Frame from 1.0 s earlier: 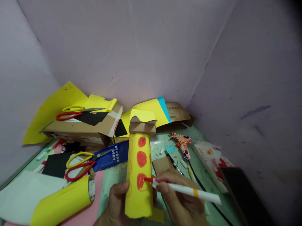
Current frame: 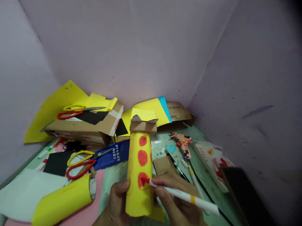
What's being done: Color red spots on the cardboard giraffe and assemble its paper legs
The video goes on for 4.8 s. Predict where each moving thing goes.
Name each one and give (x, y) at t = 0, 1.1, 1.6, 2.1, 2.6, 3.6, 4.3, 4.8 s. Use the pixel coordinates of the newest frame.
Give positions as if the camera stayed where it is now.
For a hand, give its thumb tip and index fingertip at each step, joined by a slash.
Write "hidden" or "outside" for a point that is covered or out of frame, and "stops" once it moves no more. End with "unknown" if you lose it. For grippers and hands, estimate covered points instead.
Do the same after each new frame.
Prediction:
white marker with red tip: (180, 195) (183, 192) (184, 193) (184, 192) (185, 191) (185, 190) stops
right hand: (158, 189)/(151, 185) (160, 187)/(154, 188) (159, 186)/(155, 191) (161, 186)/(154, 189) (162, 184)/(156, 184) (162, 183)/(157, 186) (163, 183)/(158, 186) (161, 182)/(156, 179)

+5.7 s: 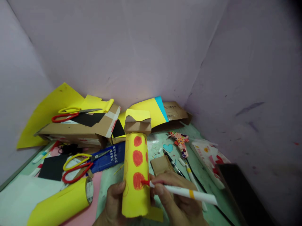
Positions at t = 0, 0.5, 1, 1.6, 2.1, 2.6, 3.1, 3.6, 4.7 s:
right hand: (156, 186)/(150, 188) (155, 186)/(150, 188) (157, 186)/(151, 192) (158, 185)/(153, 190) (154, 189)/(150, 193) (155, 187)/(151, 192) (151, 191)/(146, 193) (153, 188)/(147, 191) (155, 188)/(148, 183)

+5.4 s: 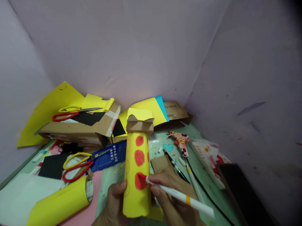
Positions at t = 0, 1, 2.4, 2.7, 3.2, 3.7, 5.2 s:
yellow cardboard giraffe with red spots: (138, 163) (137, 163) (137, 163) (137, 163) (137, 163) (138, 164) (135, 134)
white marker with red tip: (176, 194) (183, 187) (180, 192) (179, 192) (179, 192) (199, 180) (189, 145)
left hand: (129, 183)/(150, 180) (128, 182)/(148, 181) (129, 181)/(146, 184) (128, 182)/(146, 181) (128, 182)/(148, 182) (126, 186)/(153, 181) (86, 153)/(102, 142)
right hand: (154, 189)/(147, 181) (161, 180)/(155, 184) (158, 186)/(150, 189) (157, 187)/(151, 189) (155, 188)/(149, 191) (179, 165)/(172, 158) (163, 152)/(162, 140)

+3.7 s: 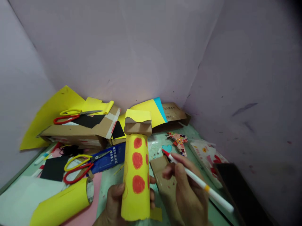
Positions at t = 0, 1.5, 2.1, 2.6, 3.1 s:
yellow cardboard giraffe with red spots: (137, 164) (133, 136) (147, 115) (144, 125) (131, 131)
white marker with red tip: (194, 178) (186, 145) (185, 145) (180, 147) (173, 148)
left hand: (125, 185)/(151, 180) (87, 155)/(102, 144) (77, 144)/(76, 134) (63, 140)/(70, 136) (81, 141)/(84, 135)
right hand: (175, 164)/(169, 157) (161, 153)/(160, 141) (161, 145)/(163, 133) (160, 149)/(159, 140) (152, 154)/(158, 133)

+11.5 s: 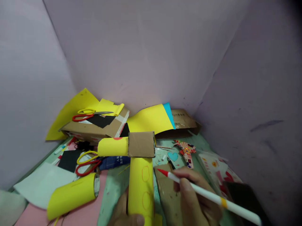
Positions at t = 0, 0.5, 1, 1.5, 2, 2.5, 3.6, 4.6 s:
white marker with red tip: (205, 194) (185, 180) (182, 180) (176, 180) (177, 178) (176, 179) stops
left hand: (142, 219)/(143, 180) (142, 215)/(148, 179) (138, 214)/(140, 182) (138, 214)/(144, 181) (137, 214)/(139, 182) (136, 214)/(139, 182) (138, 215)/(143, 179) (136, 216)/(145, 180)
right hand: (183, 178)/(174, 177) (167, 173)/(161, 178) (164, 173)/(159, 173) (159, 175)/(154, 176) (161, 173)/(156, 181) (160, 176)/(155, 172) (158, 179)/(153, 181) (158, 177)/(153, 177)

